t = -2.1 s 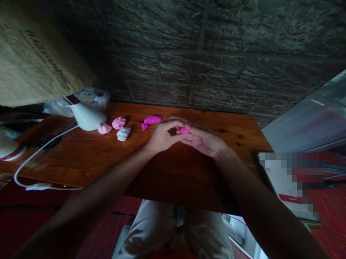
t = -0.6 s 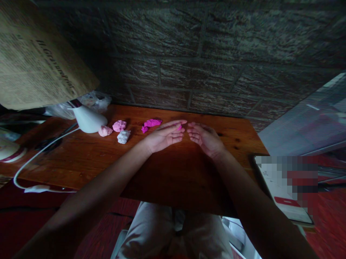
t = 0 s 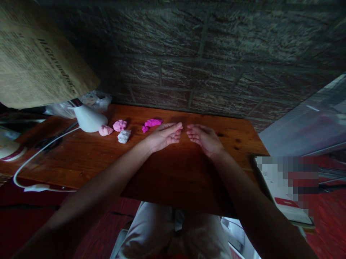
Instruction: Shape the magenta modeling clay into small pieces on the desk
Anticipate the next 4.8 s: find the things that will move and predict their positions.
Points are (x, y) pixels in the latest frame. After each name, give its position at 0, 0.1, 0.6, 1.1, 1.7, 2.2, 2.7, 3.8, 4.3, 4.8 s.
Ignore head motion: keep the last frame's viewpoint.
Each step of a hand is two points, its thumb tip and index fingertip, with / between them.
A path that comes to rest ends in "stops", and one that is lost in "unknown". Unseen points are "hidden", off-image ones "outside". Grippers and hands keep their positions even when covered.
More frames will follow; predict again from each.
small magenta clay ball: (175, 132) (174, 132) (178, 128) (171, 131) (172, 129) (176, 131) (180, 133) (184, 134) (184, 137) (185, 141)
left hand: (184, 126)/(180, 130) (183, 121)/(175, 132) (183, 123)/(180, 130) (179, 117)/(171, 133) (177, 114)/(171, 136) (186, 127)/(179, 139) (191, 140)/(185, 137) (187, 138)/(189, 132) (189, 143)/(192, 133) (179, 128)/(180, 122)
right hand: (187, 126)/(187, 128) (186, 125)/(187, 129) (185, 127)/(186, 130) (185, 127)/(186, 130) (185, 126)/(186, 130) (185, 128)/(185, 132) (185, 126)/(182, 129) (182, 135)/(180, 132) (181, 136)/(175, 136) (185, 142)/(178, 137)

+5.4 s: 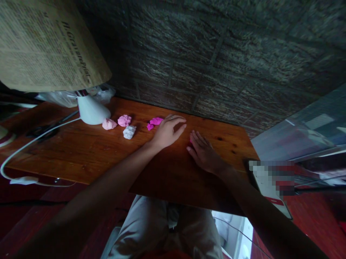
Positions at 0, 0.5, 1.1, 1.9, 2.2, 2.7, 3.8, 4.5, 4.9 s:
small magenta clay ball: (192, 143) (198, 143) (197, 143) (199, 137) (200, 134) (198, 135) (196, 136) (196, 143) (192, 146)
left hand: (186, 124)/(188, 123) (186, 125)/(188, 123) (186, 134)/(188, 132) (200, 142)/(200, 136) (199, 139)/(201, 135) (199, 139)/(200, 136) (198, 139)/(200, 135) (192, 127)/(191, 124) (183, 116)/(187, 123)
right hand: (190, 151)/(190, 137) (196, 152)/(193, 137) (196, 147)/(193, 138) (199, 136)/(194, 140) (202, 136)/(196, 136) (202, 133)/(194, 138) (200, 137)/(193, 134) (196, 145)/(192, 141) (188, 152)/(185, 139)

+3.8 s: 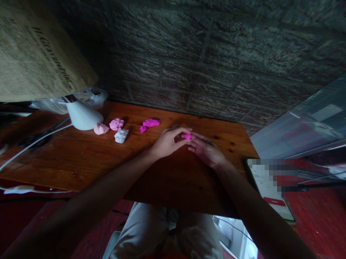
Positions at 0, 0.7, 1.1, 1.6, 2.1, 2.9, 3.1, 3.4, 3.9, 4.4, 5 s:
small magenta clay ball: (188, 137) (189, 143) (185, 147) (186, 144) (186, 141) hidden hidden hidden (194, 140) (195, 141) (190, 144)
left hand: (190, 140)/(191, 135) (181, 127)/(182, 124) (171, 117)/(178, 123) stops
right hand: (190, 138)/(185, 134) (189, 145)/(185, 141) (181, 153)/(178, 139) (178, 153)/(176, 138) (187, 141)/(181, 139) (181, 143)/(182, 132) (179, 145)/(178, 133) (180, 141)/(182, 129) (193, 143)/(189, 134) (198, 143)/(193, 131) (192, 144)/(191, 140)

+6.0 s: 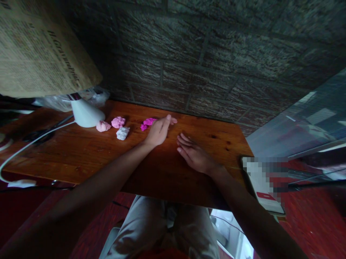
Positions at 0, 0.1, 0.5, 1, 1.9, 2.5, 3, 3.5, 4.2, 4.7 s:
small magenta clay ball: hidden hidden hidden hidden hidden hidden (186, 144) (183, 146) (189, 134) (186, 137)
left hand: (170, 114)/(177, 123) (170, 115)/(178, 123) (171, 115)/(178, 124) (171, 115)/(178, 123) (171, 116)/(178, 124) (171, 116)/(178, 124) (172, 116)/(179, 125) (172, 116)/(178, 124) (187, 130)/(189, 134) (189, 136)/(189, 132)
right hand: (177, 148)/(173, 139) (177, 146)/(173, 139) (184, 144)/(178, 138) (179, 146)/(178, 132) (178, 147)/(175, 136) (180, 144)/(178, 135) (185, 148)/(178, 140) (181, 152)/(177, 144) (188, 141)/(189, 131) (183, 143)/(184, 132)

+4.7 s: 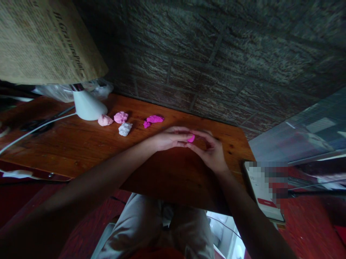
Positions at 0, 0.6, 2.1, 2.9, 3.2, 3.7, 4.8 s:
small magenta clay ball: (191, 138) (194, 137) (193, 148) hidden hidden hidden hidden
left hand: (194, 138)/(194, 133) (196, 139)/(196, 137) (171, 105)/(178, 120) (176, 129)/(181, 124) (173, 127)/(179, 123) (170, 128)/(179, 124) (170, 128)/(178, 126)
right hand: (188, 145)/(189, 133) (188, 143)/(188, 131) (189, 154)/(188, 140) (177, 152)/(178, 139) (174, 147)/(176, 134) (173, 152)/(173, 136) (178, 139)/(182, 129)

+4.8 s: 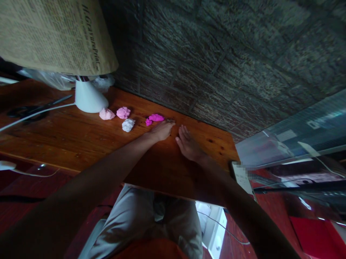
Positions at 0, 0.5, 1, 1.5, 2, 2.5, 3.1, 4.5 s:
small magenta clay ball: hidden hidden hidden (195, 141) (192, 129) (194, 132) (195, 133) (196, 136)
left hand: (170, 127)/(177, 126) (179, 127)/(180, 122) (181, 124)/(181, 121) (187, 124)/(188, 128) (192, 128)/(192, 130) (194, 131)/(194, 132) (197, 139)/(195, 133) (196, 134)/(198, 139)
right hand: (179, 138)/(181, 129) (175, 147)/(175, 134) (185, 147)/(185, 135) (192, 144)/(192, 129) (187, 139)/(197, 118) (192, 137)/(192, 129) (194, 138)/(193, 129) (193, 140)/(193, 130)

